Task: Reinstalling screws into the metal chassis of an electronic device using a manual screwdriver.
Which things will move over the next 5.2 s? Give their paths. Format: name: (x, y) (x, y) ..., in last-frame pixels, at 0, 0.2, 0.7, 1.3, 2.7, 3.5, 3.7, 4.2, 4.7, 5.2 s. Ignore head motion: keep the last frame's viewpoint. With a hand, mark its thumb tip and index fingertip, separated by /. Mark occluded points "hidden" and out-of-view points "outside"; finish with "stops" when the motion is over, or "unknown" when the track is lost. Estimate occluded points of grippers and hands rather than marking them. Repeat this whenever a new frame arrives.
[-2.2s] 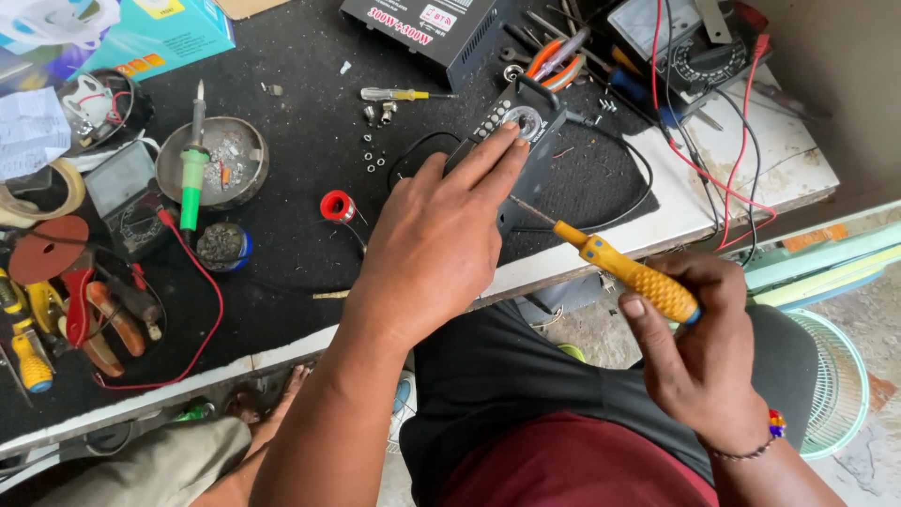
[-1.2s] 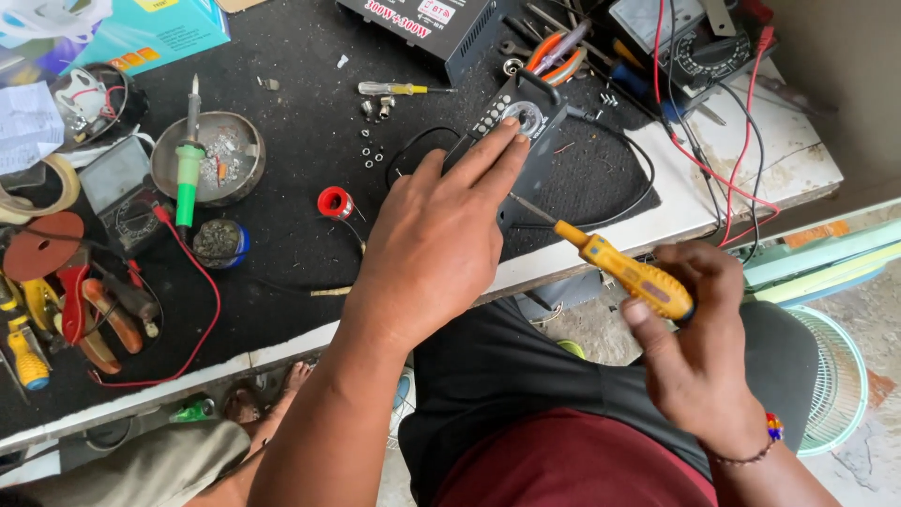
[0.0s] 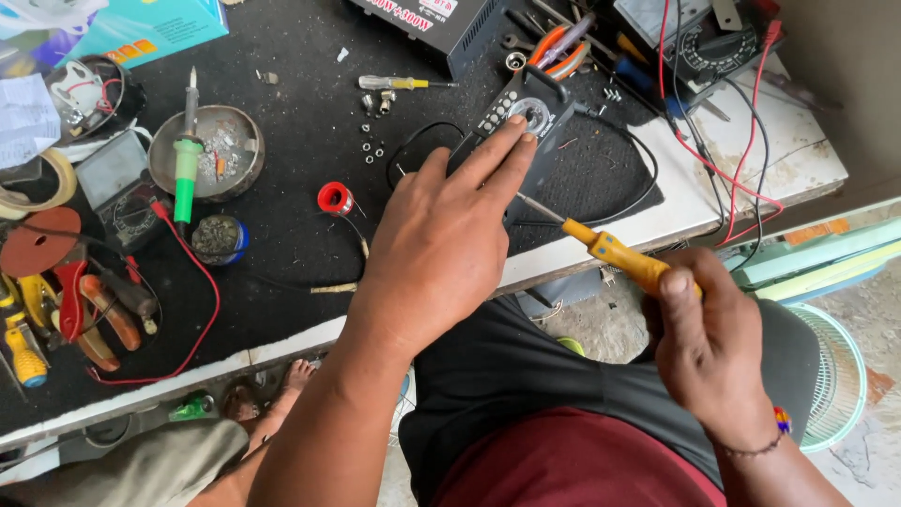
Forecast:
yellow-handled screwdriver: (612, 252) (611, 260) (615, 252) (611, 251) (616, 253) (621, 211) (613, 192) (596, 193) (580, 201) (581, 198)
dark metal amplifier with knobs: (510, 149) (509, 151) (508, 149) (507, 150) (507, 147) (517, 196) (503, 194) (498, 195) stops
left hand: (480, 216)/(527, 138) (480, 216)/(527, 138) (479, 216)/(524, 139) (478, 216)/(525, 140) (494, 213)/(522, 136) (511, 267)/(459, 185) (493, 276)/(433, 213) (489, 275)/(431, 220) (336, 161)/(339, 149) (387, 143)/(386, 141)
right hand: (672, 275)/(670, 288) (646, 306)/(689, 272) (655, 302)/(682, 266) (671, 268)/(659, 294) (649, 288)/(637, 256) (527, 234)/(542, 212) (519, 223)/(538, 212) (504, 233)/(528, 220) (497, 233)/(515, 214) (498, 233)/(514, 212)

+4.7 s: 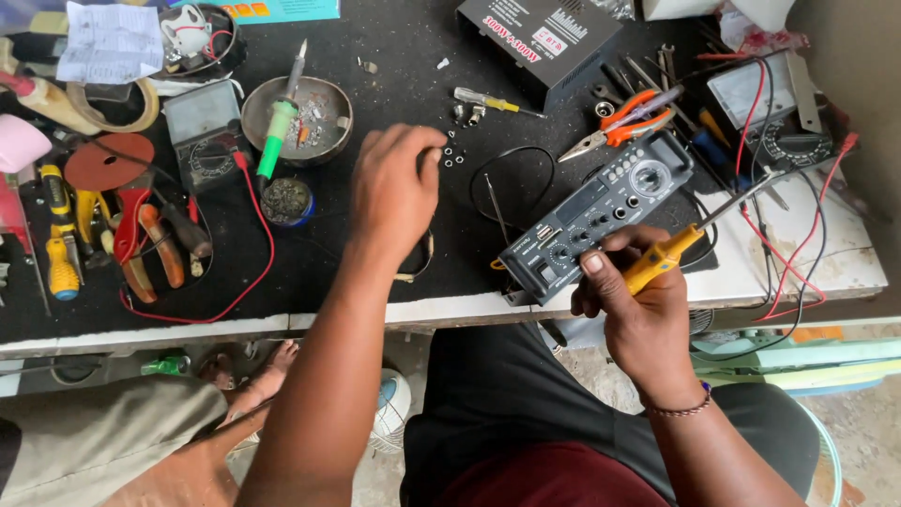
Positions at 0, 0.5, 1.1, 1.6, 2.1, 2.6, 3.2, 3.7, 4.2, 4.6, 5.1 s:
yellow-handled screwdriver: (680, 244) (680, 240) (669, 234) (664, 238) (687, 268) (649, 296) (641, 300) stops
dark metal amplifier with knobs: (594, 218) (596, 215) (591, 209) (606, 196) (618, 200) (633, 200) (634, 199) (620, 195) stops
small screw: hidden hidden hidden hidden (615, 218) (627, 227) (618, 231) (608, 237) stops
left hand: (436, 155)/(443, 144) (465, 151)/(464, 149) (561, 165)/(566, 157) (606, 229)/(626, 216) (600, 223)/(608, 209) (610, 224)/(620, 217) (610, 226)/(620, 222) (604, 236)/(607, 227) (607, 241)/(613, 222) (608, 235)/(619, 212) (604, 232)/(612, 224)
right hand: (590, 255)/(608, 241) (590, 256)/(606, 240) (581, 249)/(603, 239) (592, 270)/(600, 223) (686, 310)/(680, 281) (658, 332)/(653, 297) (647, 330)/(629, 294) (649, 332)/(639, 299) stops

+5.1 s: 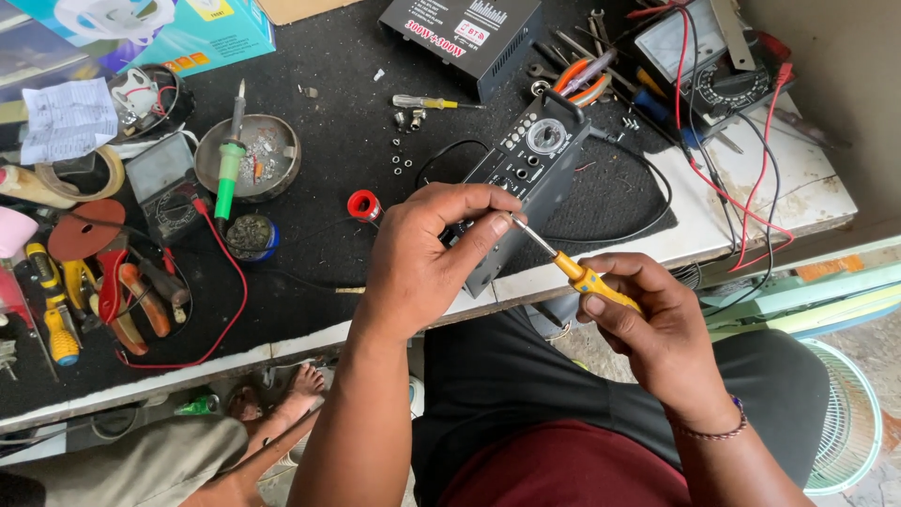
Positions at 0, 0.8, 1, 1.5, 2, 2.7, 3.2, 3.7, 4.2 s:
yellow-handled screwdriver: (579, 273) (586, 272) (598, 279) (558, 310) (553, 312) (577, 320) (576, 324) (576, 324) (579, 333)
dark metal amplifier with knobs: (517, 183) (518, 185) (514, 188) (510, 190) (511, 191) (507, 197) (488, 195) (483, 197) (488, 203)
small screw: (514, 218) (518, 211) (526, 222) (488, 262) (482, 259) (480, 266) (480, 263) (483, 265) (489, 269)
left hand: (505, 218)/(516, 209) (497, 209)/(512, 186) (463, 202)/(490, 178) (469, 207)/(477, 179) (473, 213)/(471, 180) (435, 234)/(467, 186) (410, 251)/(456, 184) (406, 257)/(459, 186) (412, 260)/(464, 189)
right hand: (589, 303)/(584, 270) (597, 301)/(596, 267) (608, 310)/(609, 280) (569, 339)/(569, 308) (560, 338)/(560, 308) (601, 357)/(630, 323) (616, 373)/(633, 336) (616, 391)/(651, 334) (619, 388)/(640, 350)

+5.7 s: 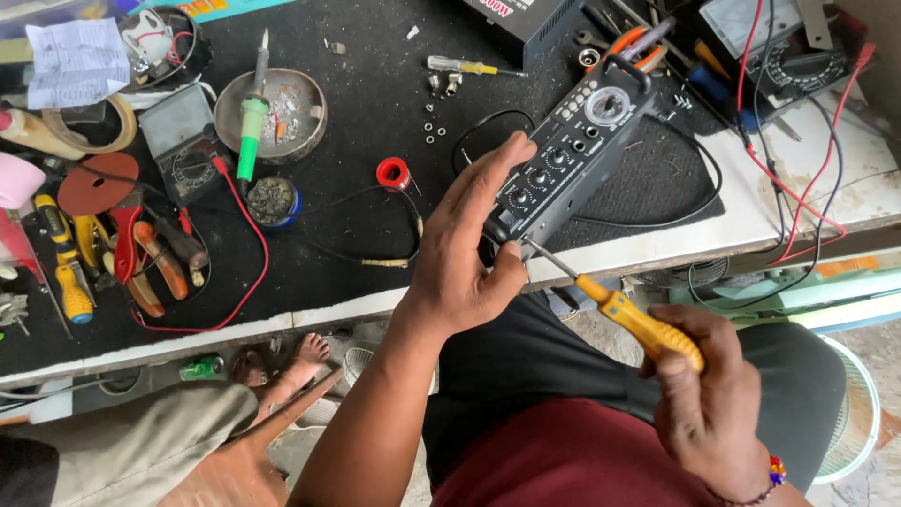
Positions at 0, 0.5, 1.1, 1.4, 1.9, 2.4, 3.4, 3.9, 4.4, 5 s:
yellow-handled screwdriver: (617, 306) (610, 318) (624, 321) (618, 326) (621, 314) (617, 328) (619, 336) (619, 334) (666, 316) (640, 253)
dark metal amplifier with knobs: (567, 163) (570, 165) (569, 172) (568, 173) (570, 171) (571, 171) (580, 174) (580, 174) (588, 173) (591, 179)
small screw: (525, 239) (525, 240) (537, 249) (535, 249) (536, 247) (537, 250) (543, 259) (545, 257) hidden hidden
left hand: (513, 237)/(516, 140) (514, 241)/(517, 143) (517, 247)/(520, 153) (515, 252)/(522, 155) (519, 249)/(521, 152) (522, 250)/(527, 153) (529, 259)/(539, 162) (525, 266)/(537, 162) (532, 268)/(538, 161) (518, 268)/(499, 179)
right hand: (679, 358)/(670, 329) (666, 388)/(663, 334) (671, 389)/(697, 352) (661, 394)/(677, 366) (692, 365)/(656, 337) (674, 389)/(660, 357) (633, 366)/(631, 317) (645, 358)/(620, 327) (688, 361)/(674, 301) (569, 253)/(580, 224)

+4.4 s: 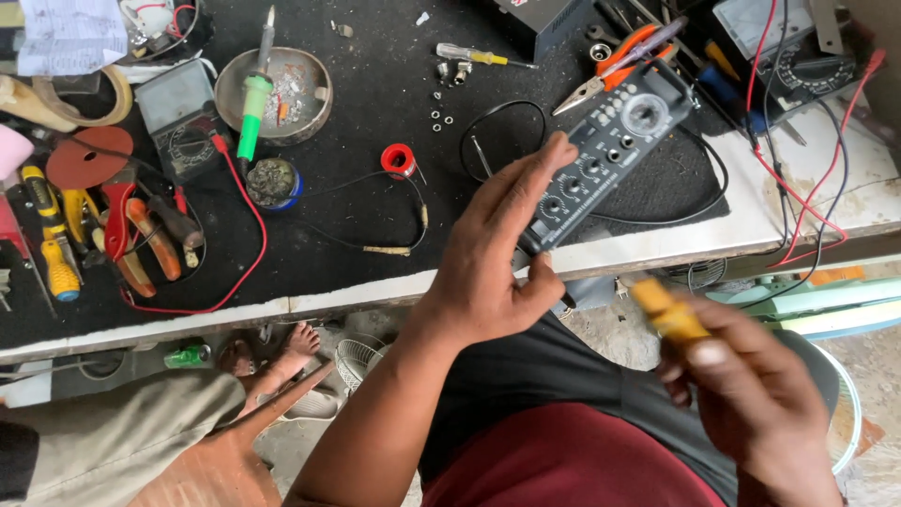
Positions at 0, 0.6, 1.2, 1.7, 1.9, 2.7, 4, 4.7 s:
yellow-handled screwdriver: (669, 313) (647, 248) (642, 242) (638, 238) (638, 236) (745, 113) (749, 204) (748, 118)
dark metal amplifier with knobs: (602, 162) (595, 172) (579, 169) (578, 167) (573, 165) (574, 137) (630, 208) (623, 200)
left hand: (540, 258)/(554, 146) (527, 256)/(513, 165) (439, 102)/(448, 107) (409, 45)/(414, 52) (425, 34)/(430, 28) (523, 180)/(538, 164) (756, 107)/(777, 94) (652, 112)/(665, 107)
right hand: (690, 357)/(676, 298) (575, 246)/(587, 217) (568, 242)/(580, 218) (566, 238)/(578, 215) (566, 237)/(577, 214) (672, 138)/(685, 97) (674, 203)/(686, 176) (689, 143)/(687, 150)

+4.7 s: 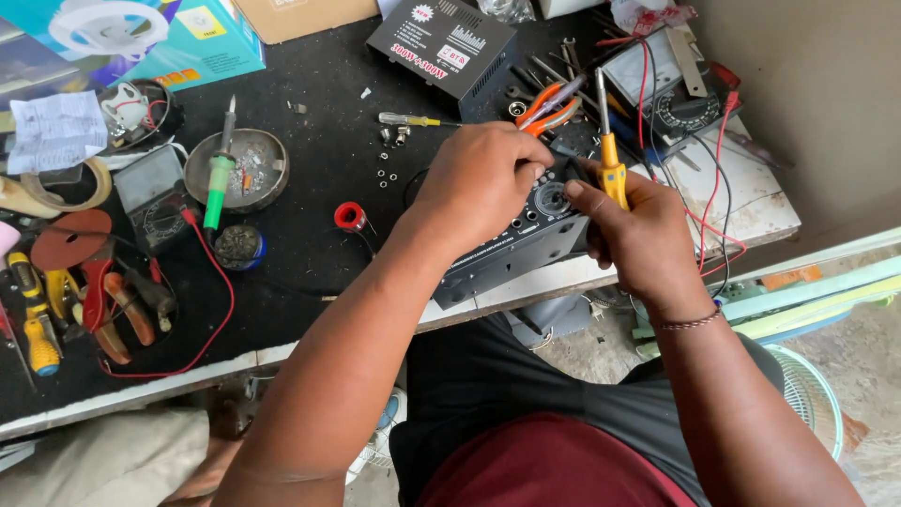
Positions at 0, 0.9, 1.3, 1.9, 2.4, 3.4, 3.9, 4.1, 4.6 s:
yellow-handled screwdriver: (611, 163) (618, 163) (617, 170) (641, 182) (659, 240) (655, 258) (660, 259) (669, 263) (635, 300)
small screw: hidden hidden hidden (599, 148) (610, 161) (605, 190) (612, 179) (626, 188) (589, 239)
left hand: (538, 164)/(548, 159) (548, 196)/(559, 190) (543, 186)/(563, 172) (582, 159)/(596, 142) (593, 165)/(612, 156) (596, 184)/(620, 185) (608, 184)/(646, 147) (599, 177)/(629, 104) (578, 230)/(606, 163)
right hand: (568, 187)/(573, 191) (571, 199)/(581, 188) (576, 198)/(582, 183) (626, 202)/(604, 189) (659, 260)/(654, 235) (661, 280)/(647, 256) (664, 281)/(658, 252) (671, 290)/(668, 254) (640, 324)/(634, 301)

